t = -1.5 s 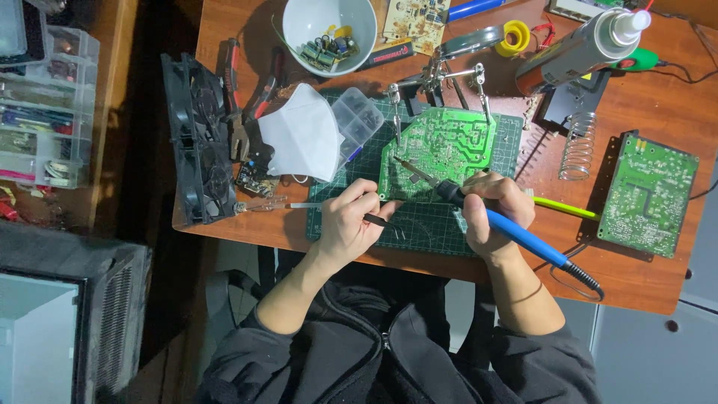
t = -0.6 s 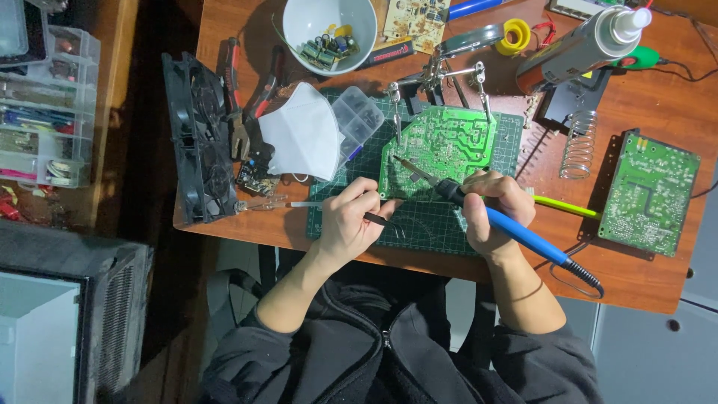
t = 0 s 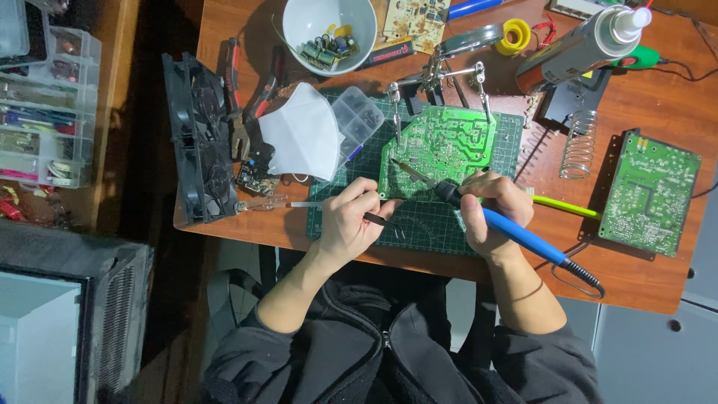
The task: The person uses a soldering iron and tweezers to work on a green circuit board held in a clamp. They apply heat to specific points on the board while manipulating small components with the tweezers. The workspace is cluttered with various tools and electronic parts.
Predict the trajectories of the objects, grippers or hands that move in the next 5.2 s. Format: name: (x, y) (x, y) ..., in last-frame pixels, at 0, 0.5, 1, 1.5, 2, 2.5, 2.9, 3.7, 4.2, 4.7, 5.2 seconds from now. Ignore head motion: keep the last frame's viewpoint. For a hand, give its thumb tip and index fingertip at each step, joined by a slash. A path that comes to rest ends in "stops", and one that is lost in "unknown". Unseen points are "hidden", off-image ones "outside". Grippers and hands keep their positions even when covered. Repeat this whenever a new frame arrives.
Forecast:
right hand: (466, 192)/(467, 198) (469, 192)/(467, 198) (469, 193)/(469, 203) (470, 189)/(471, 202) (474, 190)/(474, 206) (468, 189)/(470, 205) (471, 189)/(472, 206) (479, 191)/(475, 205) (474, 190)/(473, 206) (484, 196)/(478, 201) (469, 193)/(468, 205)

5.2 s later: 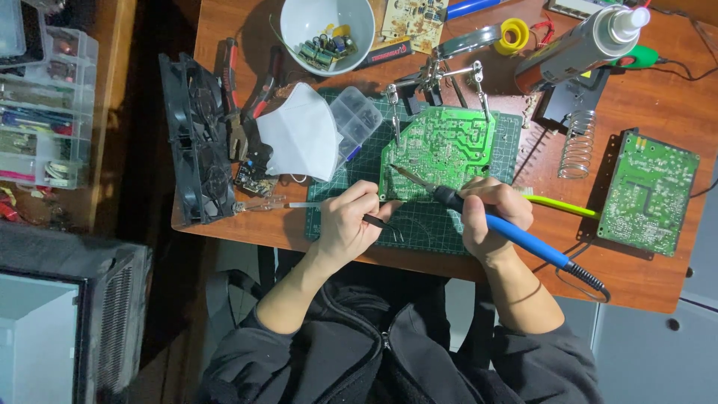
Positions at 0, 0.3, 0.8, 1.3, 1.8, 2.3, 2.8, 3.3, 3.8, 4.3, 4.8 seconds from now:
blue soldering iron: (497, 224) (499, 224) (504, 226) (525, 247) (528, 243) (495, 242) (492, 238) (491, 238) (489, 238) stops
right hand: (468, 193)/(467, 205) (471, 192)/(470, 206) (477, 194)/(472, 204) (504, 223)/(490, 222) (504, 217)/(493, 218) (463, 212)/(457, 215) (461, 209)/(455, 214) (459, 207)/(451, 212) (458, 208)/(453, 214) stops

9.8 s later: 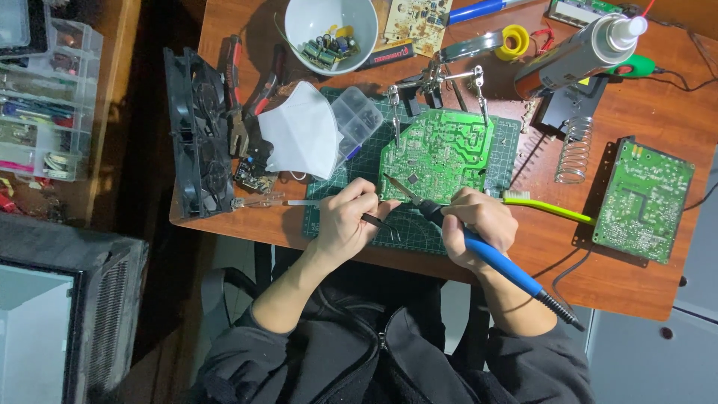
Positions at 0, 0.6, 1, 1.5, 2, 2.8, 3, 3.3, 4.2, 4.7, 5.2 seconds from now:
right hand: (444, 213)/(444, 224) (443, 212)/(440, 222) (444, 211)/(444, 222) (444, 211)/(443, 220) (446, 208)/(441, 213) (453, 207)/(449, 214) (452, 206)/(448, 214) (453, 206)/(447, 212) (450, 206)/(446, 212) (453, 203)/(448, 209) (454, 201)/(448, 208)

